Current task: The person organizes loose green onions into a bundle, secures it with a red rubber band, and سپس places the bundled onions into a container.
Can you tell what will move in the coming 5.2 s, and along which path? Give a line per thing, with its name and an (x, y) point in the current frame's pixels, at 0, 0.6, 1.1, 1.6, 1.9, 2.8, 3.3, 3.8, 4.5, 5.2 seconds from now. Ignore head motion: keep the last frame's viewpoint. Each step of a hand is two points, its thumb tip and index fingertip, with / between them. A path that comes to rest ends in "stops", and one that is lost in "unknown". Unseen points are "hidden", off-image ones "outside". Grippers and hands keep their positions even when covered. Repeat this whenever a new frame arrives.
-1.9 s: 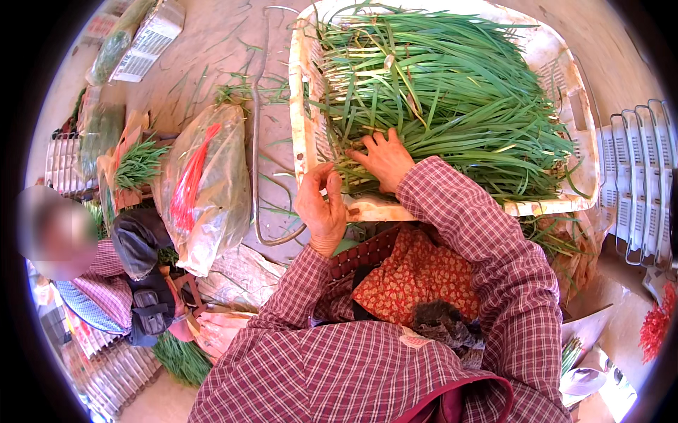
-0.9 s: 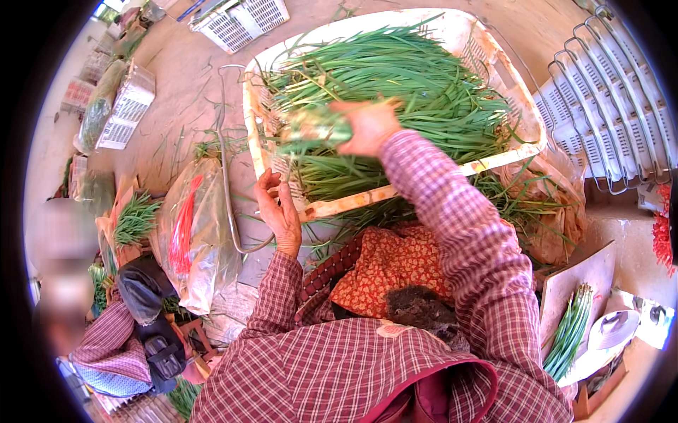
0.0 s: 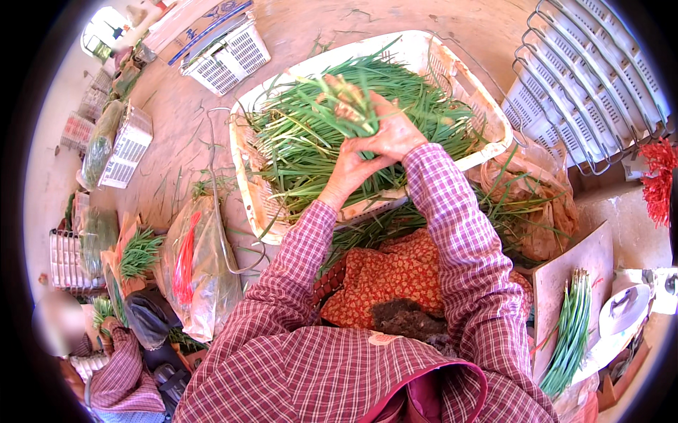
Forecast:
bunch of green onions: (355, 118) (476, 67) (434, 171) (414, 260) (387, 222) (374, 235) (382, 214) (368, 170) (351, 179) (350, 179)
left hand: (389, 164)/(376, 128) (367, 195)/(366, 153) (313, 47)/(364, 48) (394, 266)/(421, 260) (377, 226)/(412, 229) (350, 201)/(394, 202) (378, 225)/(391, 216) (337, 229)/(353, 199) (304, 235)/(318, 189) (302, 236)/(311, 183)
right hand: (348, 144)/(350, 94) (563, 29)/(549, 11) (572, 135)/(548, 101) (516, 240)/(489, 195) (597, 162)/(543, 116) (393, 266)/(428, 227) (375, 279)/(405, 234) (460, 168)/(492, 121) (545, 182)/(540, 170) (559, 167)/(565, 163)

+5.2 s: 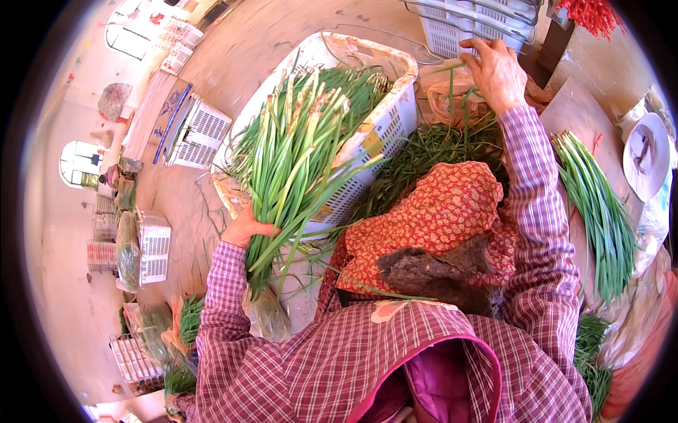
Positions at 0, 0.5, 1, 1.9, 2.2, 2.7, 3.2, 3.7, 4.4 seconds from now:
bunch of green onions: (289, 174) (285, 170) (276, 169) (269, 178) (267, 175) (265, 172) (263, 168) (276, 167) (281, 170)
single green onion stalk: (328, 190) (330, 184) (322, 181) (403, 113) (460, 83) (397, 146) (379, 152) (453, 102) (395, 107)
left hand: (277, 234)/(273, 194) (280, 230)/(279, 193) (271, 229)/(281, 207) (280, 225)/(294, 198) (283, 222)/(295, 194) (272, 214)/(298, 182) (275, 204)/(297, 169) (284, 215)/(291, 185) (289, 214)/(299, 195)
right hand: (447, 53)/(456, 46) (402, 68)/(403, 66) (365, 133)/(359, 115) (483, 54)/(461, 55) (422, 49)/(415, 35) (342, 152)/(345, 142) (316, 170)/(322, 121) (402, 105)/(396, 94) (345, 91)/(347, 85)

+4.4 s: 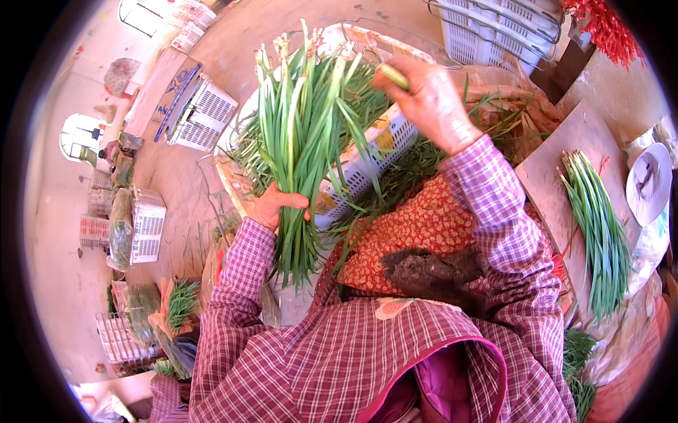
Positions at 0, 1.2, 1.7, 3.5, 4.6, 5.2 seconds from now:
bunch of green onions: (299, 153) (305, 151) (306, 140) (290, 129) (286, 140) (295, 142)
single green onion stalk: (429, 106) (437, 79) (430, 87) (466, 118) (479, 109) (491, 113)
left hand: (303, 200)/(314, 182) (304, 212)/(305, 176) (307, 195)/(301, 163) (253, 159)/(267, 111) (246, 165)/(268, 115) (250, 161)/(277, 120)
right hand: (382, 82)/(383, 76) (382, 65)/(387, 64) (383, 67)/(381, 70) (427, 104)/(428, 100) (420, 90)/(433, 81) (453, 99)/(455, 98)

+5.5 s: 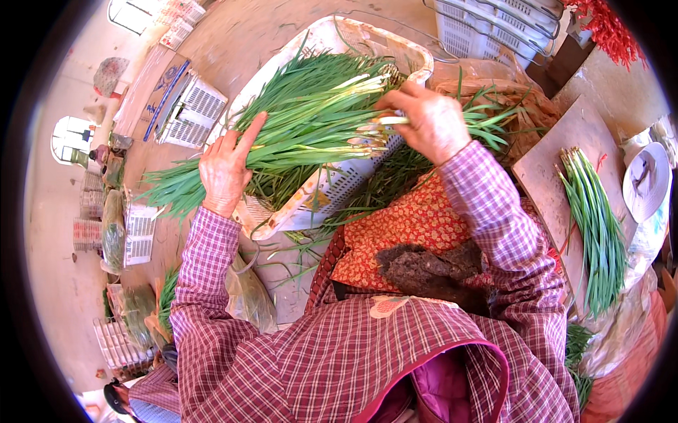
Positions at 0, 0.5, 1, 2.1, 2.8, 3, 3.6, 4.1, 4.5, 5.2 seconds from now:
bunch of green onions: (286, 135) (284, 136) (271, 133) (288, 127) (272, 120) (285, 115) (295, 124) (266, 123) (294, 131) (277, 143)
single green onion stalk: (445, 122) (434, 131) (490, 120) (429, 115) (457, 82) (463, 66) (435, 100) (484, 110) (412, 107) (444, 86)
left hand: (237, 164)/(265, 114) (244, 159)/(274, 111) (228, 168)/(248, 117) (240, 166)/(254, 115) (263, 172)/(258, 146) (268, 170)/(261, 137) (276, 164)/(274, 122) (272, 173)/(266, 152) (297, 189)/(299, 168) (281, 201)/(289, 199)
right hand: (394, 118)/(387, 105) (380, 127)/(381, 113) (461, 102)/(460, 94) (388, 100)/(395, 94) (405, 59)/(404, 53) (405, 35)/(398, 31) (346, 99)/(368, 92) (422, 81)/(432, 76) (353, 96)/(362, 76) (406, 58)/(398, 48)

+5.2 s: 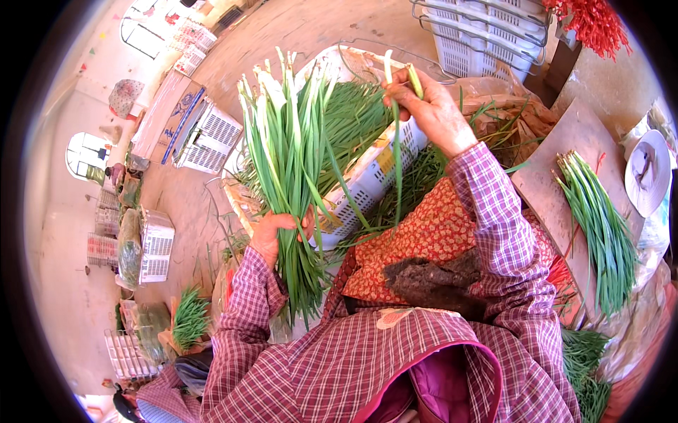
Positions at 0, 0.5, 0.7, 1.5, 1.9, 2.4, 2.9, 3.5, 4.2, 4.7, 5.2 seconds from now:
bunch of green onions: (289, 169) (313, 165) (363, 153) (453, 192) (434, 209) (416, 204) (407, 204) (408, 205) (402, 210) (377, 203) (341, 214)
single green onion stalk: (432, 109) (413, 110) (432, 97) hidden hidden (460, 157) (449, 149) (430, 152) (432, 157) (446, 146) (471, 106)
left hand: (294, 221)/(301, 220) (320, 209)/(339, 198) (372, 197)/(384, 189) (452, 271)/(461, 229) (373, 119)/(399, 98) (376, 126)/(398, 105) (371, 127)/(379, 114) (369, 130)/(377, 117) (359, 130)/(369, 124) (338, 123)/(342, 113) (285, 126)/(297, 116)
right hand: (396, 88)/(390, 78) (389, 88)/(376, 91) (411, 75)/(396, 75) (454, 150)/(456, 92) (416, 171)/(418, 105) (437, 130)/(420, 130) (426, 128)/(425, 129) (407, 133)/(411, 130) (396, 156)/(405, 145) (420, 123)/(416, 117) (432, 84)/(429, 59)

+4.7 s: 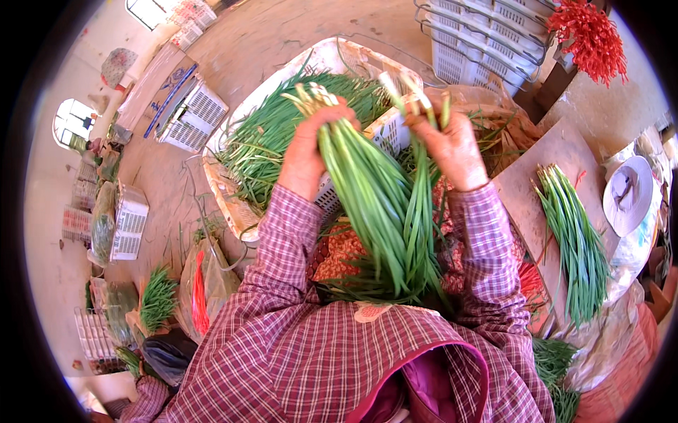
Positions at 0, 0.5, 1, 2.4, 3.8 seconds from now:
bunch of green onions: (362, 190) (328, 196) (359, 193) (343, 165) (310, 190)
single green onion stalk: (436, 143) (466, 108) (378, 117) hidden hidden
left hand: (335, 108)/(339, 100) (285, 103)/(297, 95) (331, 120)/(351, 116) (295, 39)/(316, 43) (402, 212)/(406, 203)
right hand: (414, 117)/(411, 112) (431, 83)/(433, 60) (336, 96)/(351, 79) (335, 112)/(349, 25) (331, 167)/(326, 162)

